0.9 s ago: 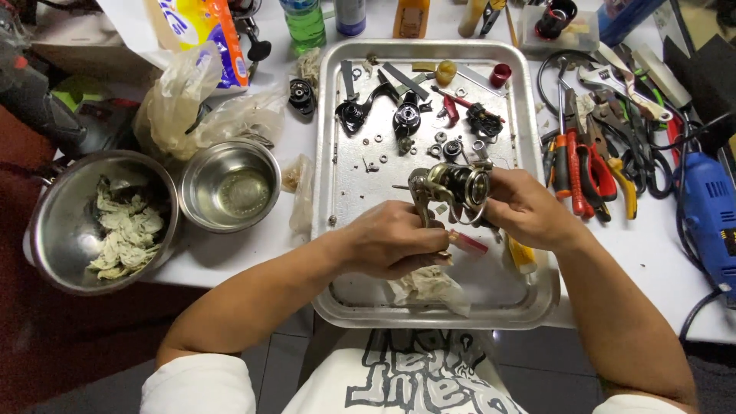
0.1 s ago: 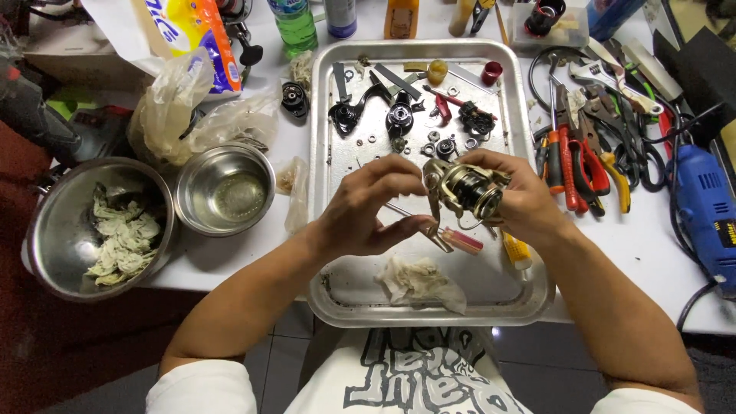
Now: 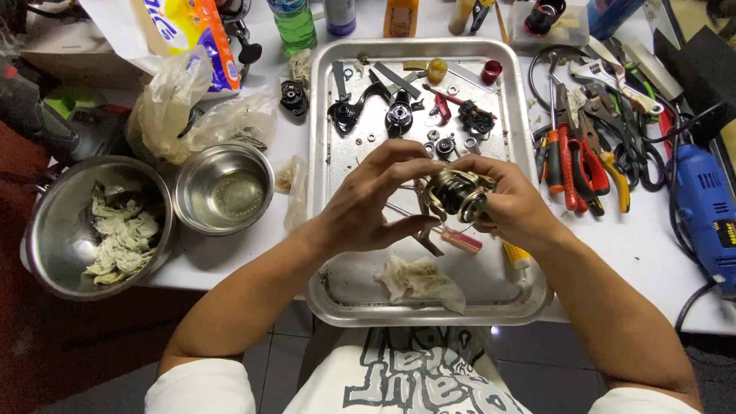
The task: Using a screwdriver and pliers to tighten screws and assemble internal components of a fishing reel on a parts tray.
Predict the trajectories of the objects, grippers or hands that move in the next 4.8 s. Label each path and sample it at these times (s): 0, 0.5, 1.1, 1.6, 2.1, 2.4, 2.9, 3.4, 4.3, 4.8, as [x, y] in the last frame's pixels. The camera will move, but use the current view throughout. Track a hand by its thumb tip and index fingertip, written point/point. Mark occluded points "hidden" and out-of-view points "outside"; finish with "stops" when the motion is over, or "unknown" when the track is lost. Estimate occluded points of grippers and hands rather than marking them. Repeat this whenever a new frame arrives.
gold and black spinning fishing reel: [455, 195] [430, 183] [429, 174] [427, 169] [415, 156] [427, 164] [432, 159] [425, 157] [428, 159] [430, 167]
left hand: [439, 220]/[441, 166] [428, 199]/[431, 152] [417, 179]/[424, 161] [413, 179]/[421, 148] [425, 188]/[401, 141] [418, 189]/[410, 151] [403, 163]/[406, 135] [395, 152]/[396, 128] [375, 137]/[369, 127] [379, 135]/[372, 121]
right hand: [454, 192]/[442, 174] [453, 216]/[433, 177] [476, 182]/[465, 164] [471, 176]/[457, 164] [450, 187]/[441, 174] [475, 174]/[450, 184] [484, 161]/[453, 181] [479, 165]/[451, 176] [482, 172]/[454, 177] [487, 176]/[455, 183]

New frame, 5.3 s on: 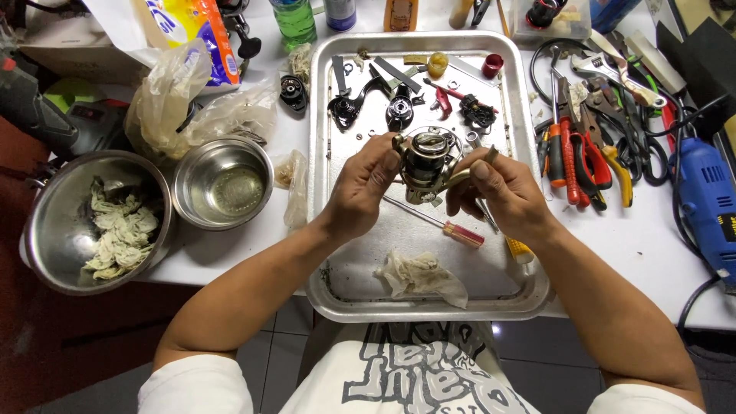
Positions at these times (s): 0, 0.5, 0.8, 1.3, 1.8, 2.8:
gold and black spinning fishing reel: [425, 161] [424, 161] [428, 152] [422, 147] [403, 159] [403, 153]
left hand: [396, 155]/[423, 157] [385, 142]/[411, 136] [414, 179]/[414, 128] [419, 171]/[424, 142] [423, 179]/[421, 154] [421, 159]/[419, 149]
right hand: [482, 166]/[453, 176] [477, 167]/[449, 176] [473, 167]/[450, 171] [427, 215]/[432, 182] [433, 195]/[426, 175] [441, 200]/[426, 166]

